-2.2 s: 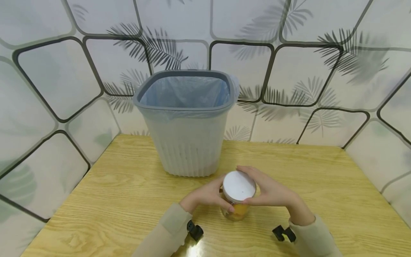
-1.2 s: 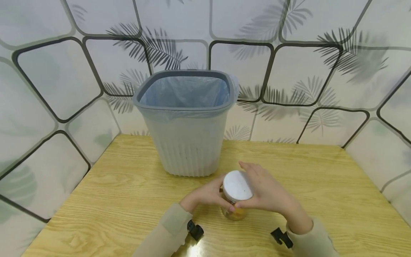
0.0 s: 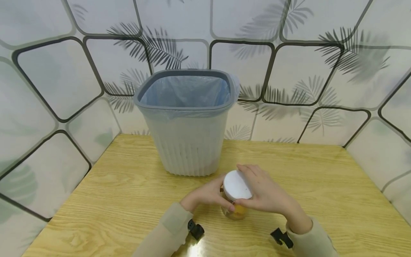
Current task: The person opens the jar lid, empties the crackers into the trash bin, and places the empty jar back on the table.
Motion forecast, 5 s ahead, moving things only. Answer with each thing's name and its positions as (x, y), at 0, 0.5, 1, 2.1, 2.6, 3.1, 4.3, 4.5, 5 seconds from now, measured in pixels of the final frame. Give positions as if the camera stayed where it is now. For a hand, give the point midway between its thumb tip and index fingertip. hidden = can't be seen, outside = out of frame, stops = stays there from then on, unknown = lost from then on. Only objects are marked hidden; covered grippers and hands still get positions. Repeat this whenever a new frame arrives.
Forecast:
white round jar lid: (239, 185) (239, 186) (239, 185) (240, 184) (242, 182) (245, 179) (254, 173) (255, 173) (258, 171)
bunch of assorted crackers: (238, 208) (238, 208) (238, 208) (238, 207) (237, 205) (237, 201) (237, 197) stops
right hand: (236, 183) (237, 184) (235, 183) (237, 182) (240, 180) (244, 177) (252, 171) (253, 171) (256, 168)

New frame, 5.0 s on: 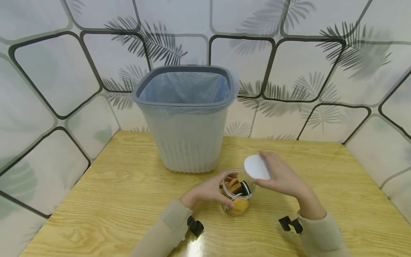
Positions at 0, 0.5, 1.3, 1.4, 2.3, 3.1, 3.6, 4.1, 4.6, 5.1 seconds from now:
white round jar lid: (258, 168) (261, 165) (262, 164) (262, 164) (262, 163) (261, 164) (261, 165) (262, 169) (261, 174) (262, 177)
right hand: (256, 166) (260, 163) (261, 162) (262, 162) (261, 162) (260, 163) (261, 164) (261, 168) (261, 172) (263, 176)

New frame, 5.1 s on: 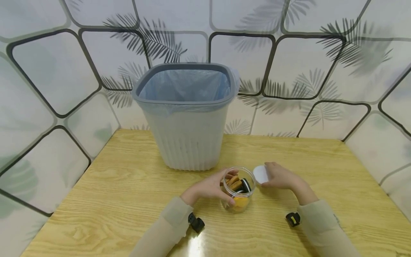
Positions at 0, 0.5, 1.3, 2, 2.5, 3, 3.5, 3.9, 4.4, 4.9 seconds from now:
right hand: (263, 174) (263, 176) (262, 181) (262, 181) (263, 168) (263, 146) (260, 129) (254, 116) (247, 96) (232, 85)

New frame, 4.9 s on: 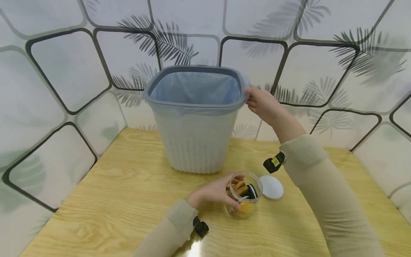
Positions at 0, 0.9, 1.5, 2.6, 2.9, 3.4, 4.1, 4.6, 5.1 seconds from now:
clear plastic jar: (243, 195) (244, 195) (244, 195) (205, 185) (189, 183) (155, 178) (122, 147) (108, 107) (135, 71)
bunch of assorted crackers: (244, 195) (244, 195) (245, 196) (206, 185) (190, 182) (156, 177) (124, 147) (109, 108) (134, 74)
left hand: (243, 189) (243, 190) (244, 192) (207, 183) (192, 181) (158, 176) (122, 145) (112, 105) (136, 73)

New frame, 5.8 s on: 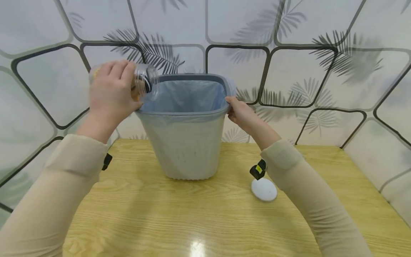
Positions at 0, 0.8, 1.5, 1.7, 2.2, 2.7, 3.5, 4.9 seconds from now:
clear plastic jar: (127, 81) (134, 82) (139, 79) (141, 78) (147, 81) (152, 80) (144, 80) (158, 81)
bunch of assorted crackers: (138, 81) (112, 69) (124, 65) (125, 65) (140, 65) (148, 67) (131, 65) (153, 67)
left hand: (138, 82) (146, 84) (150, 83) (153, 85) (160, 90) (163, 95) (157, 87) (166, 97)

